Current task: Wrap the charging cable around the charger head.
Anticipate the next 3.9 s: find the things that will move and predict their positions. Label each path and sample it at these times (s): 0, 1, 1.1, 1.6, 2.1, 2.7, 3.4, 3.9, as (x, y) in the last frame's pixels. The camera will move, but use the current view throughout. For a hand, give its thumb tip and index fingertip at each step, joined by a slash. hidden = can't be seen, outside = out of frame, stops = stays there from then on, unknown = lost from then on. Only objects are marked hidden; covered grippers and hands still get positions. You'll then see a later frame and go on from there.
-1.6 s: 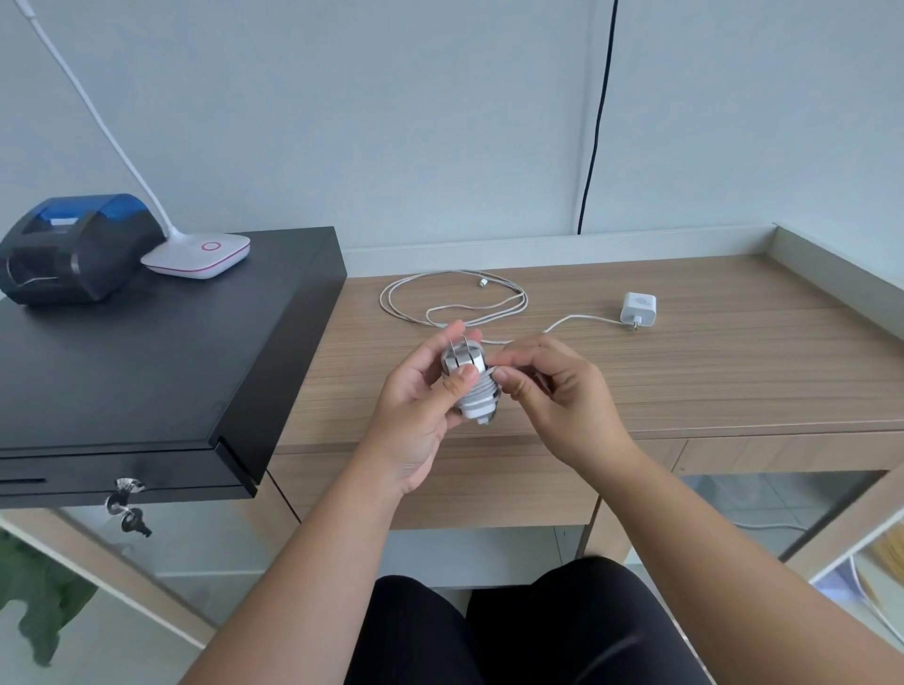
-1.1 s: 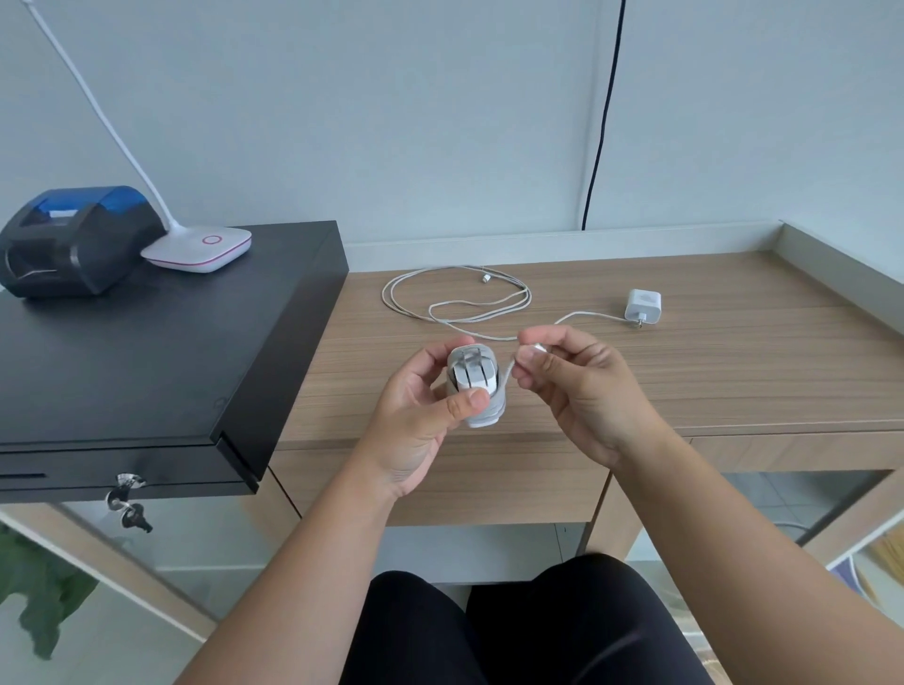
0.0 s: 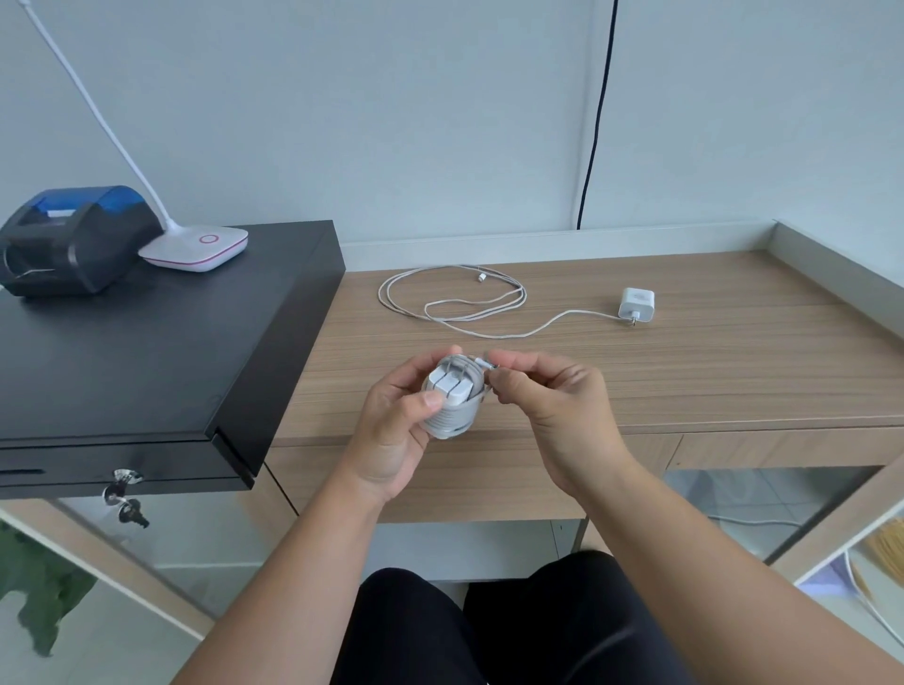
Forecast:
white charger with grey cable: (453, 394) (447, 391) (446, 394) (448, 407) (465, 427) (448, 403) (447, 409) (462, 408)
left hand: (455, 397)/(466, 352) (427, 359)/(449, 359) (419, 355)/(451, 370) (457, 386)/(463, 376) (484, 425)/(486, 409) (457, 389)/(447, 382) (459, 401)/(447, 382) (480, 408)/(468, 375)
right hand: (488, 375)/(487, 357) (481, 399)/(474, 378) (481, 400)/(470, 380) (486, 414)/(477, 396) (500, 403)/(494, 399) (483, 406)/(486, 432) (482, 380)/(516, 364) (507, 392)/(487, 387)

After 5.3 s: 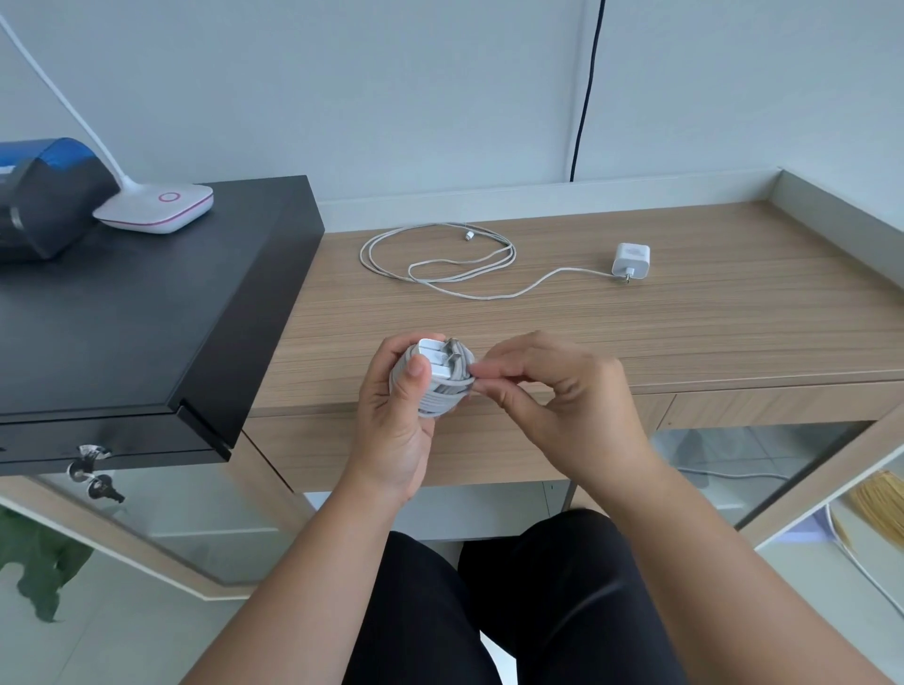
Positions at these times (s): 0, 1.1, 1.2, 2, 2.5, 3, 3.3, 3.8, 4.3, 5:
white charger with grey cable: (436, 374) (443, 410) (441, 410) (445, 383) (453, 388) (460, 404) (467, 411) (471, 401) stops
left hand: (440, 352)/(447, 343) (427, 384)/(466, 377) (427, 384)/(466, 377) (443, 359)/(462, 345) (441, 357)/(479, 360) (461, 375)/(491, 385) (468, 376)/(501, 398) (470, 373)/(494, 376) (467, 385)/(490, 376) (496, 369)/(491, 368)
right hand: (478, 380)/(474, 368) (491, 412)/(480, 412) (490, 412)/(477, 411) (484, 392)/(484, 372) (504, 380)/(498, 378) (497, 405)/(496, 381) (500, 402)/(501, 387) (502, 415)/(504, 410) (522, 427)/(497, 402) (500, 407)/(503, 384)

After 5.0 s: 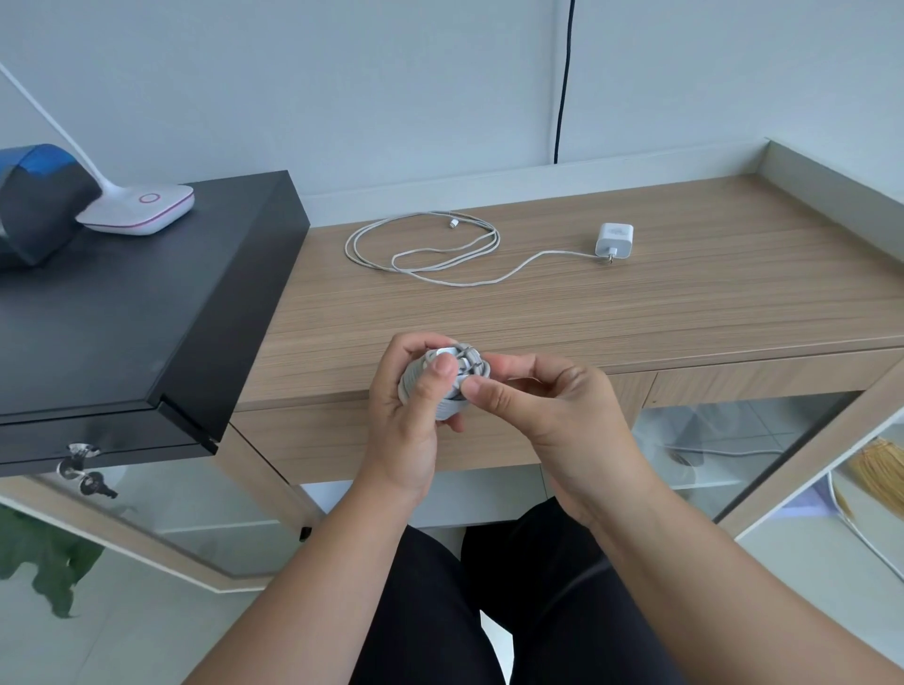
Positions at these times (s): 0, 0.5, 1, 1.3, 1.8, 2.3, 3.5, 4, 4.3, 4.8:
white charger with grey cable: (445, 380) (450, 376) (452, 379) (456, 377) (469, 374) (426, 349) (353, 303) (355, 307) stops
left hand: (460, 351)/(460, 352) (454, 378)/(458, 345) (467, 389)/(459, 350) (472, 388)/(465, 345) (484, 374)/(469, 336) (420, 342)/(443, 337) (340, 307)/(339, 284) (343, 303)/(336, 280) (349, 309)/(347, 284) (347, 311)/(347, 285)
right hand: (467, 389)/(475, 367) (496, 363)/(486, 361) (496, 364)/(488, 370) (498, 363)/(490, 366) (526, 362)/(510, 346) (458, 352)/(458, 308) (367, 315)/(371, 288) (370, 311)/(371, 294) (371, 334)/(366, 289) (370, 334)/(366, 291)

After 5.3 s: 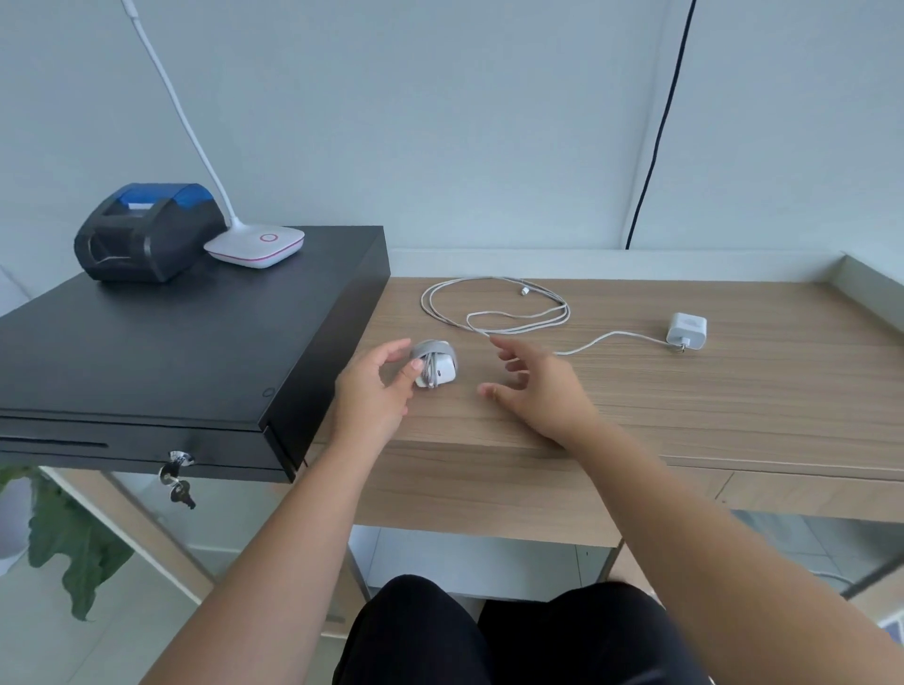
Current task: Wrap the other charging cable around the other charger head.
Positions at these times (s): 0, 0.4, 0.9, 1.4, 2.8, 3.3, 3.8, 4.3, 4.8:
white charger with grey cable: (434, 363) (462, 358) stops
white charger with white cable: (686, 332) (686, 332) (680, 333) (615, 373) (581, 282) (552, 306) (520, 288) (574, 327) (507, 340)
left hand: (415, 357)/(411, 336) (530, 392)/(537, 386) (621, 383)/(620, 367) (585, 229)/(607, 258) (597, 63)/(638, 89) (589, 100)/(593, 129) (545, 103)/(568, 112) (611, 150)/(637, 176) (537, 164)/(543, 183)
right hand: (480, 388)/(490, 339) (665, 354)/(662, 325) (648, 352)/(649, 355) (637, 309)/(633, 313) (665, 138)/(662, 160) (808, 144)/(816, 172) (774, 225)/(793, 241) (645, 176)/(677, 200) (814, 204)/(803, 221)

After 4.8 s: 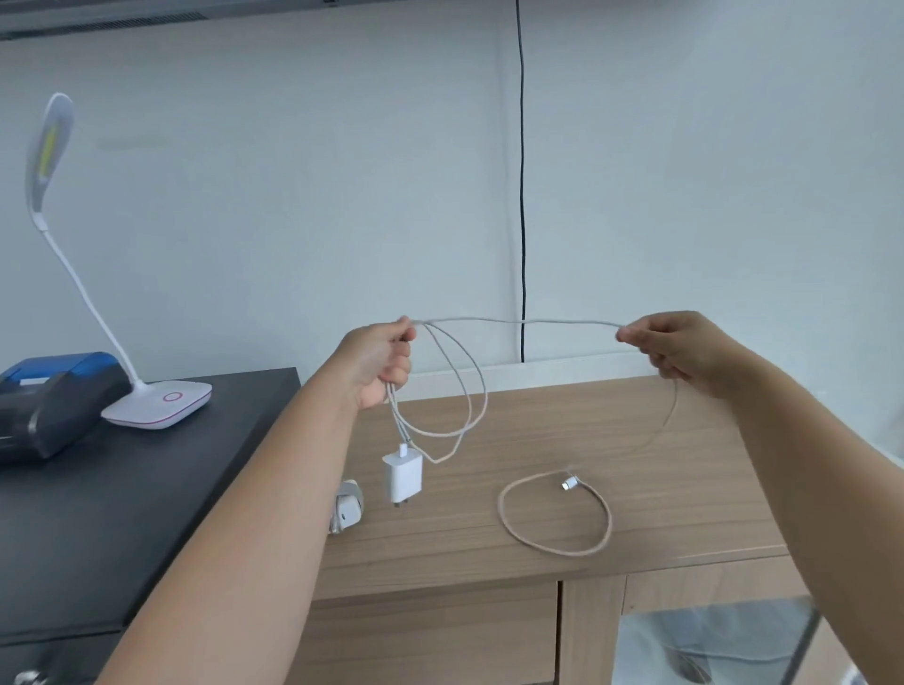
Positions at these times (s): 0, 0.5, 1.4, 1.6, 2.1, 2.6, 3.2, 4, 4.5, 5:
white charger with white cable: (403, 475) (445, 442) (415, 461) (420, 438) (463, 469) (488, 504) (493, 486) (408, 489) (429, 490) (445, 497)
left hand: (407, 320)/(410, 337) (389, 312)/(398, 313) (389, 308)/(396, 324) (377, 299)/(395, 300) (451, 321)/(468, 335) (485, 339)/(490, 359) (504, 476)/(496, 453) (416, 459)/(425, 468) (439, 467)/(443, 447) (451, 498)/(448, 474)
right hand: (620, 333)/(620, 344) (544, 389)/(551, 394) (620, 344)/(614, 354) (605, 397)/(607, 405) (482, 333)/(490, 326) (509, 369)/(497, 370) (530, 334)/(534, 352) (562, 455)/(549, 434) (479, 456)/(467, 452) (491, 398)/(492, 413)

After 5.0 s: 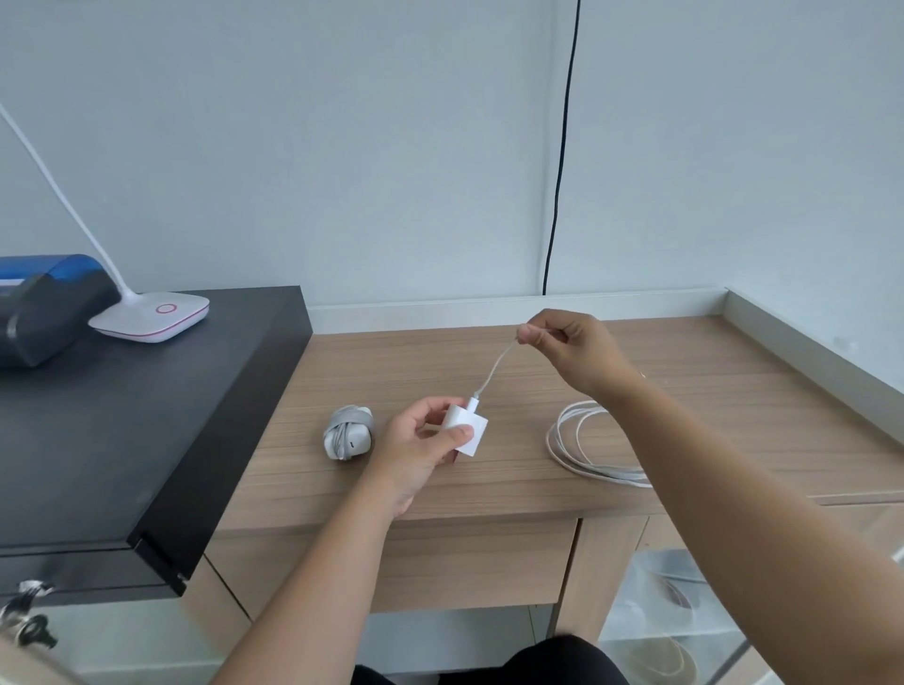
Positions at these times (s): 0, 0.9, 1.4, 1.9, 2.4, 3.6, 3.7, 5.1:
white charger with white cable: (465, 429) (461, 408) (441, 386) (456, 386) (489, 417) (482, 307) (489, 280) (510, 303)
left hand: (472, 431)/(468, 406) (463, 414)/(443, 399) (442, 383)/(423, 381) (448, 387)/(442, 379) (488, 415)/(482, 399) (488, 303)/(470, 307) (495, 273)/(479, 281) (499, 300)/(503, 291)
right hand: (521, 328)/(521, 344) (493, 327)/(501, 337) (486, 413)/(482, 419) (483, 398)/(491, 409) (493, 365)/(515, 379) (565, 301)/(555, 312) (573, 269)/(561, 279) (528, 315)/(527, 336)

